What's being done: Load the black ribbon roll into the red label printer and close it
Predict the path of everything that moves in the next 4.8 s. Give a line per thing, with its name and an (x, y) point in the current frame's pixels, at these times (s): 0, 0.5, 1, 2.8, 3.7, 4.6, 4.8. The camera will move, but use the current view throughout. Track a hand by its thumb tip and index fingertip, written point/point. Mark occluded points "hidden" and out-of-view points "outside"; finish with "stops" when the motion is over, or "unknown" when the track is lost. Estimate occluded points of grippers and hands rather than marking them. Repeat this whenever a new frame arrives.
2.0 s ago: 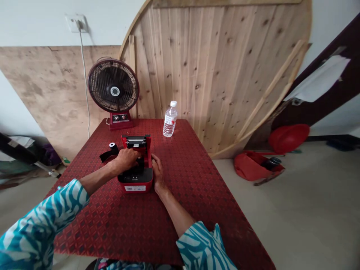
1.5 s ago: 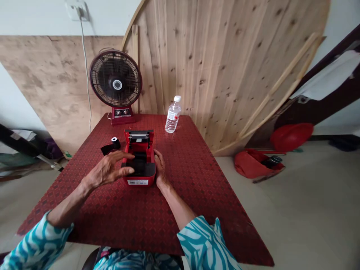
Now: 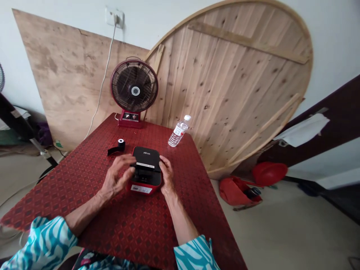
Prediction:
black ribbon roll with white core: hidden hidden hidden (148, 163) (135, 132) (135, 146) (135, 146)
left hand: (134, 170)/(136, 162) (138, 161)/(136, 151) (132, 164)/(133, 154) (145, 164)/(148, 166) (133, 135)/(134, 131) (121, 147)/(123, 144) (122, 146)/(121, 143)

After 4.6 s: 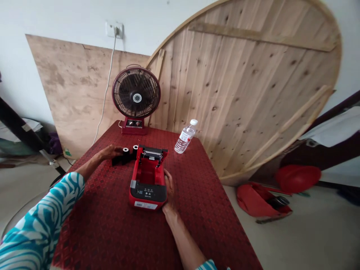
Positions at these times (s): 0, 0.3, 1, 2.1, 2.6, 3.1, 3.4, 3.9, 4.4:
red label printer with black lid: (148, 180) (148, 180) (148, 178) (148, 165) (144, 171) (146, 178) stops
black ribbon roll with white core: (125, 154) (124, 153) (147, 173) (147, 193) (151, 178) (149, 172) (147, 173) (152, 180) (152, 179)
left hand: (124, 157)/(125, 154) (125, 156)/(123, 152) (143, 178)/(147, 172) (141, 190)/(148, 186) (149, 178)/(154, 173) (145, 173)/(152, 169) (145, 174)/(152, 172) (149, 185)/(151, 185) (149, 180)/(148, 182)

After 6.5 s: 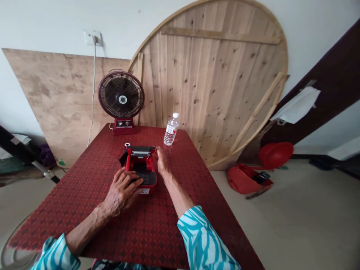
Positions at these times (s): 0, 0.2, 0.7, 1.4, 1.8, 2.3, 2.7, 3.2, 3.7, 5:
black ribbon roll with white core: (140, 167) (140, 167) (140, 167) (140, 167) (140, 167) (140, 167) (140, 167) (140, 164) (108, 146) (112, 160)
left hand: (139, 188)/(144, 181) (137, 190)/(143, 183) (129, 163)/(127, 155) (128, 173)/(130, 157) (127, 172)/(130, 156) (127, 172)/(129, 157) (137, 161)/(142, 161) (141, 168)/(145, 166) (109, 149)/(110, 143) (124, 145)/(123, 144)
right hand: (157, 146)/(150, 149) (154, 158)/(152, 159) (154, 161)/(153, 156) (156, 163)/(152, 159) stops

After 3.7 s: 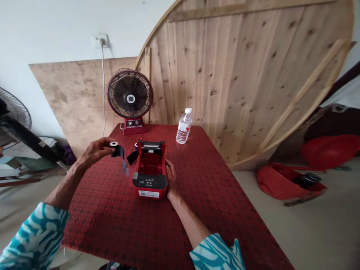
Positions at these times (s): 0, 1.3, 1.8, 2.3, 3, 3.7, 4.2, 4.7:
black ribbon roll with white core: (136, 149) (132, 145) (145, 163) (150, 166) stops
black ribbon roll with white core: (115, 149) (121, 161) stops
left hand: (117, 151)/(117, 145) (133, 146)/(132, 145) (143, 168)/(147, 162) (150, 170)/(153, 167) (147, 179)/(150, 174) (146, 189)/(152, 186) (145, 192)/(151, 188) (132, 177)/(138, 169)
right hand: (167, 166)/(164, 160) (167, 166)/(164, 161) (166, 166)/(163, 160) (166, 166)/(163, 160) (166, 166)/(163, 160) (166, 166)/(163, 160) (169, 148)/(162, 151) (164, 162)/(164, 158)

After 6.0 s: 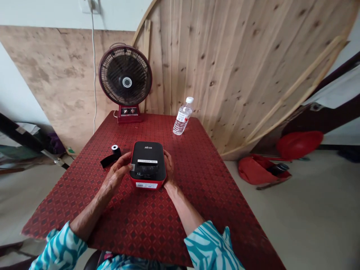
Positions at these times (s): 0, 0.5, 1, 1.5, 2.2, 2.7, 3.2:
red label printer with black lid: (148, 165) (149, 165) (148, 165) (143, 160) (137, 159) (142, 160) (146, 163)
black ribbon roll with white core: (147, 160) (147, 160) (147, 160) (147, 160) (145, 157) (116, 133) (125, 143)
left hand: (132, 165)/(133, 153) (132, 165)/(133, 152) (133, 167)/(135, 152) (132, 165)/(133, 152) (146, 161)/(152, 160) (119, 137)/(121, 128) (126, 142)/(126, 139)

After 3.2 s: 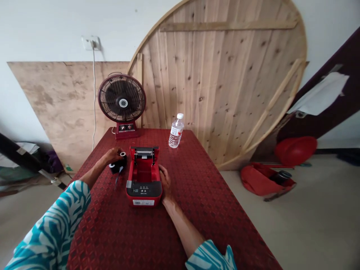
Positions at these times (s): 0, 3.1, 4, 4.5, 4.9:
black ribbon roll with white core: (113, 167) (113, 167) (113, 167) (91, 173) (138, 171)

